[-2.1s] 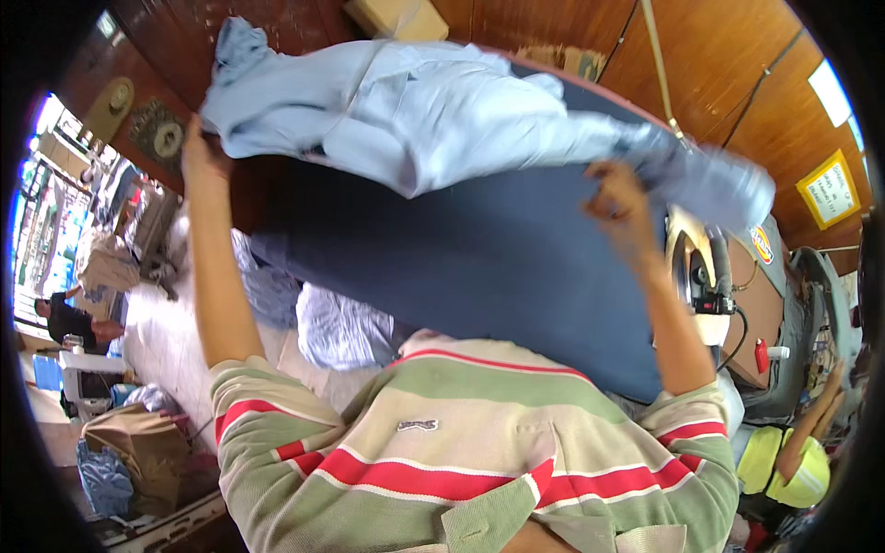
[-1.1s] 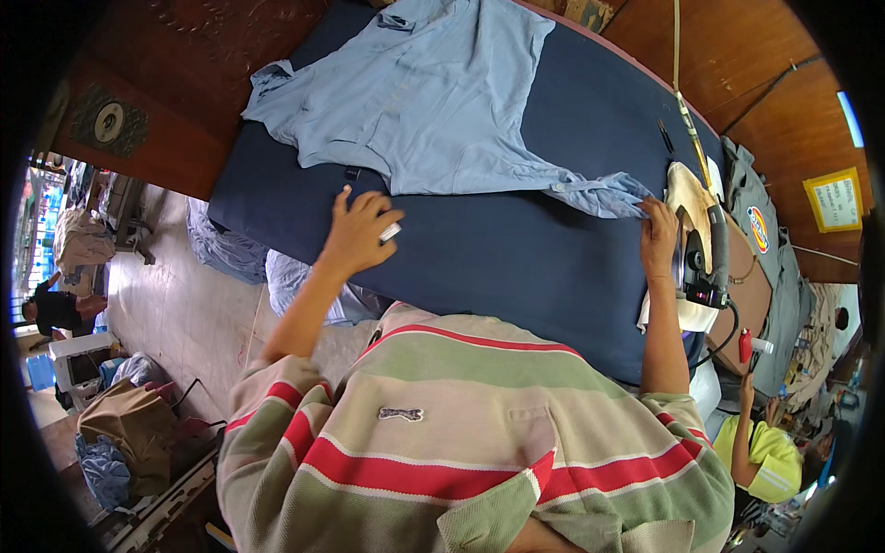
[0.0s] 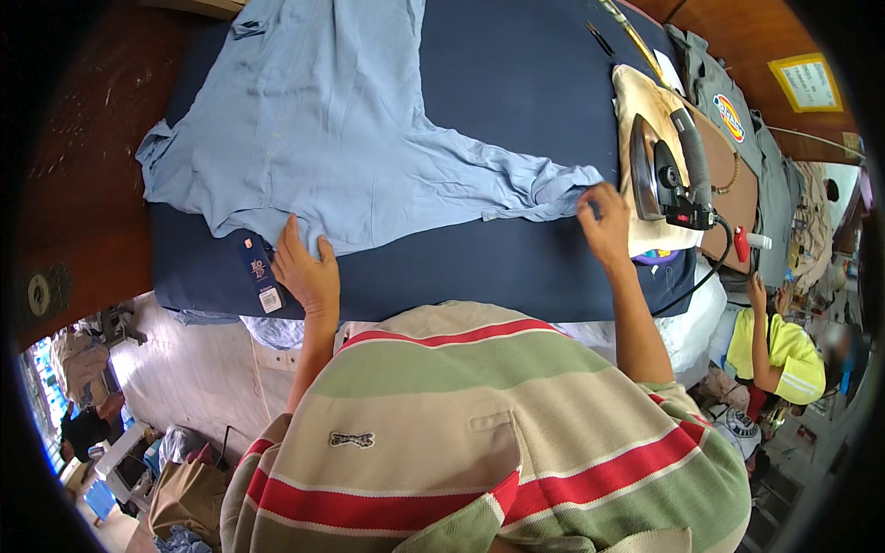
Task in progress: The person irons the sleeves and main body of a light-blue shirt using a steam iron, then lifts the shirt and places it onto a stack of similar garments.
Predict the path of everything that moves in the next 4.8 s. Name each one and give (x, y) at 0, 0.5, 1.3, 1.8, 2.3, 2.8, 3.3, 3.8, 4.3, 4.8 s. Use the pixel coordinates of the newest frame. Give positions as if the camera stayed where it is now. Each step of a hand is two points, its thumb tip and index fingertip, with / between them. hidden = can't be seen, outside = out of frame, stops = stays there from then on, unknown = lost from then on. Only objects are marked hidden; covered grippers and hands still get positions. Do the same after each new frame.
light-blue shirt: (318, 138) (306, 114) (308, 119) (308, 118) (308, 117) (301, 113) (302, 114) (305, 111) (308, 111) (303, 128)
left hand: (319, 235)/(298, 213) (405, 122)/(419, 107) (462, 198)/(464, 188) (520, 190)/(523, 177) (536, 219)/(537, 207) (417, 122)/(421, 108) (415, 114)/(408, 110) (413, 114)/(412, 109) (449, 145)/(450, 121) (437, 147)/(425, 111)
right hand: (579, 204)/(586, 202) (530, 144)/(527, 134) (528, 129)/(539, 132) (522, 128)/(523, 125) (528, 114)/(528, 110) (495, 147)/(490, 130) (501, 155)/(506, 122) (502, 160)/(501, 127) (479, 146)/(473, 122) (488, 156)/(493, 122)

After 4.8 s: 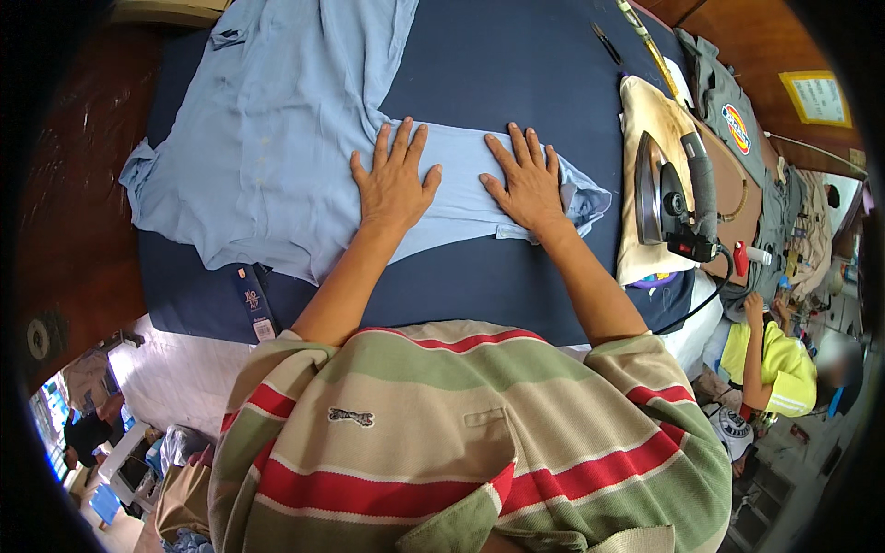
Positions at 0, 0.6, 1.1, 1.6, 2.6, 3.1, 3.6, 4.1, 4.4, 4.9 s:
light-blue shirt: (288, 138) (288, 138) (288, 138) (288, 138) (288, 138) (288, 138) (288, 138) (288, 138) (288, 138) (292, 162)
steam iron: (673, 198) (671, 195) (678, 213) (560, 160) (458, 150) (500, 174) (451, 154) (456, 157) (433, 170) (420, 201)
left hand: (432, 167)/(419, 127) (439, 161)/(425, 122) (448, 159)/(431, 121) (519, 240)/(533, 208) (519, 231)/(530, 209) (516, 256)/(520, 239) (387, 127)/(378, 111) (445, 252)/(452, 241) (375, 245)/(343, 225) (305, 268)/(290, 252)
right hand: (485, 175)/(491, 138) (680, 141)/(707, 125) (688, 172)/(697, 178) (547, 104)/(569, 66) (439, 126)/(460, 88) (486, 152)/(508, 122) (430, 126)/(456, 98) (438, 115)/(474, 96) (425, 139)/(446, 104) (431, 193)/(423, 155)

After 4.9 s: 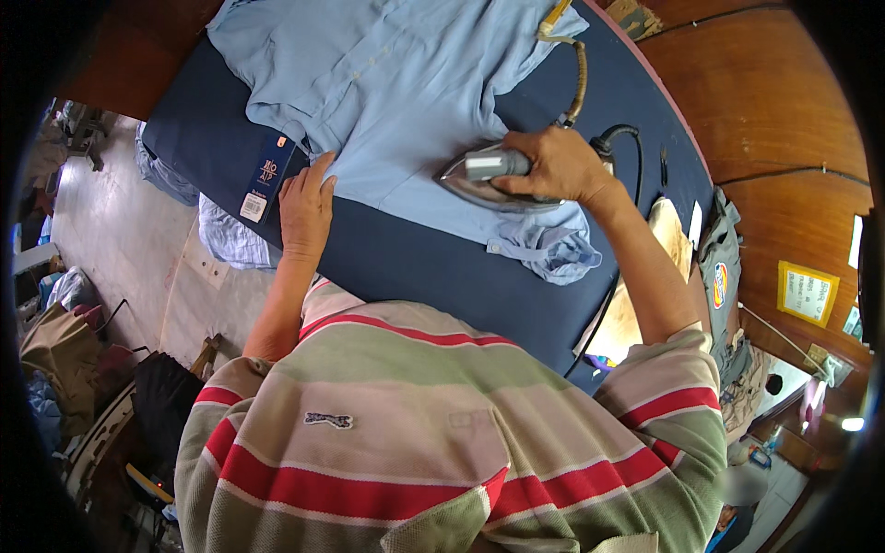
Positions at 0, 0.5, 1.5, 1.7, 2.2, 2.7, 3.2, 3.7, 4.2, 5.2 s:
steam iron: (505, 180) (493, 175) (506, 205) (473, 206) (455, 205) (498, 193) (533, 177) (508, 200) (516, 213) (512, 200)
left hand: (331, 178)/(330, 155) (447, 240)/(457, 217) (326, 185)/(334, 178) (328, 186)/(335, 178) (325, 186)/(334, 177) (381, 197)/(390, 170) (424, 229)/(430, 182) (447, 263)/(466, 243) (442, 275)/(455, 255) (422, 259)/(430, 240)
right hand: (500, 183)/(507, 153) (487, 165)/(504, 141) (500, 204)/(522, 180) (458, 210)/(481, 180) (438, 214)/(457, 182) (485, 183)/(517, 167) (529, 163)/(550, 150) (503, 206)/(522, 180) (516, 236)/(522, 200) (513, 204)/(532, 177)

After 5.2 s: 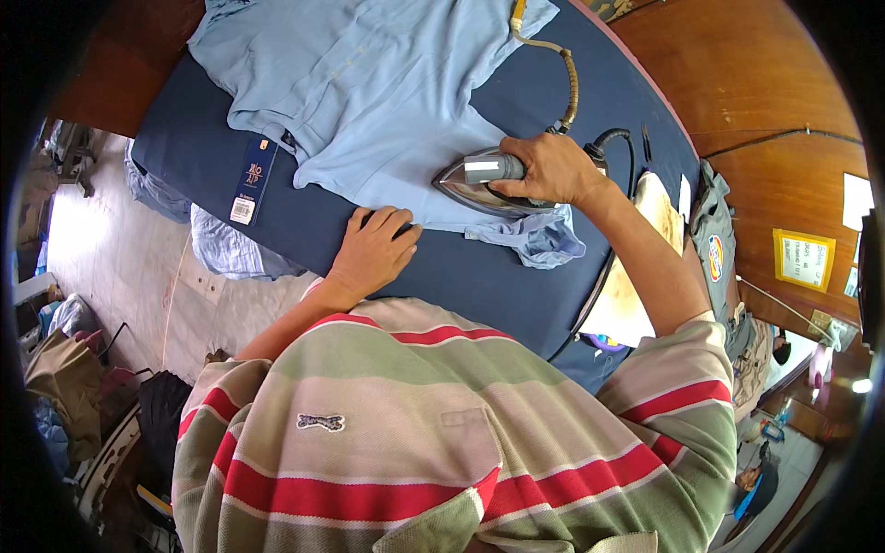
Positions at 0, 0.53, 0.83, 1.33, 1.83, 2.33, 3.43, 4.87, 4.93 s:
light-blue shirt: (373, 83) (373, 83) (373, 83) (373, 83) (377, 74) (381, 80) (378, 115) (413, 33) (424, 66)
steam iron: (495, 182) (496, 181) (496, 181) (495, 194) (452, 197) (536, 152) (648, 248) (660, 258) (660, 258)
left hand: (411, 249)/(418, 230) (421, 256)/(424, 231) (431, 256)/(432, 229) (427, 267)/(434, 238) (327, 195)/(335, 188) (314, 204)/(330, 195) (200, 216)/(263, 158) (139, 8)/(165, 11) (183, 44)/(205, 57)
right hand: (496, 186)/(513, 159) (493, 183)/(512, 158) (492, 183)/(513, 158) (493, 207)/(500, 177) (436, 209)/(452, 176) (526, 131)/(546, 125) (675, 222)/(698, 215) (660, 216)/(660, 202) (603, 221)/(610, 213)

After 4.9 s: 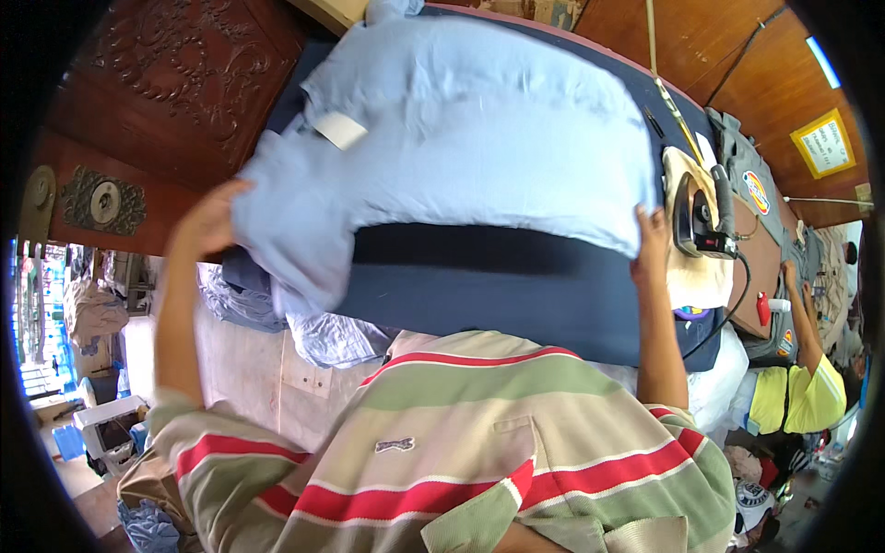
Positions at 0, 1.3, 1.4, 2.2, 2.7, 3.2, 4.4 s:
light-blue shirt: (449, 145) (445, 191) (446, 207) (460, 200) (466, 195) (469, 185) (447, 182)
left hand: (238, 185)/(261, 191) (235, 210)/(252, 199) (267, 175)/(278, 158) (424, 84)/(425, 76) (422, 72)/(417, 69) (390, 121)/(394, 100) (326, 108)/(324, 98)
right hand: (636, 206)/(640, 196) (610, 173)/(612, 174) (605, 139)/(609, 142) (593, 104)/(599, 104) (579, 110)/(588, 96) (588, 176)/(598, 151) (706, 195)/(713, 197)

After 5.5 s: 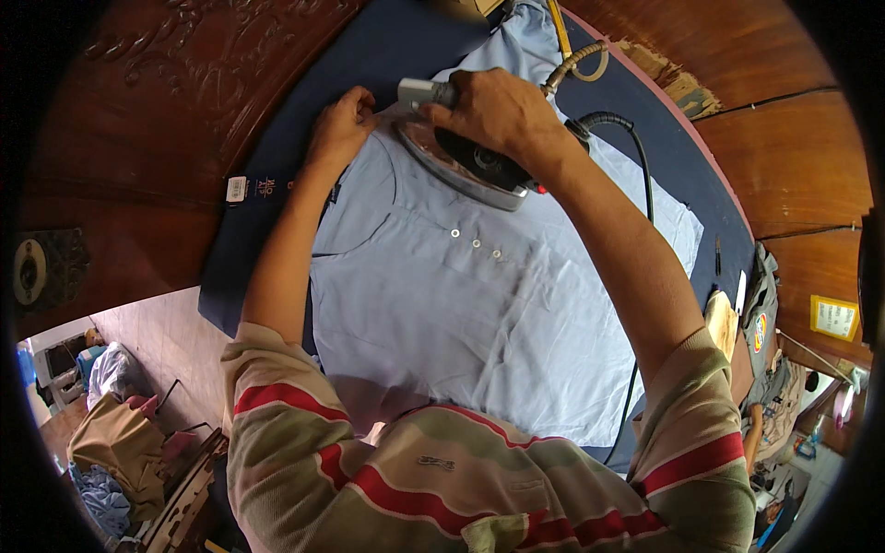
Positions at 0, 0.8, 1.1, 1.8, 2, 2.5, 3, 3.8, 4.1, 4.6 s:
light-blue shirt: (498, 270) (515, 271) (523, 264) (523, 264) (523, 264) (508, 271) (501, 269) (501, 277) stops
steam iron: (467, 152) (516, 201) (620, 216) (640, 170) (624, 205) (472, 141) (419, 153) (383, 172) (391, 150) (464, 212)
left hand: (379, 119)/(373, 104) (365, 113)/(363, 101) (453, 129)/(446, 95) (449, 133)/(436, 94) (453, 132)/(439, 94) (359, 131)/(353, 118) (321, 177)/(309, 164) (313, 246)/(306, 257) (313, 245)/(305, 256) (309, 246)/(302, 251)
right hand: (431, 109)/(466, 98) (467, 178)/(492, 149) (584, 172)/(606, 163) (604, 125)/(620, 113) (593, 162)/(604, 139) (420, 94)/(443, 73) (406, 100)/(438, 73) (376, 107)/(409, 83) (368, 89)/(406, 66) (451, 181)/(461, 139)

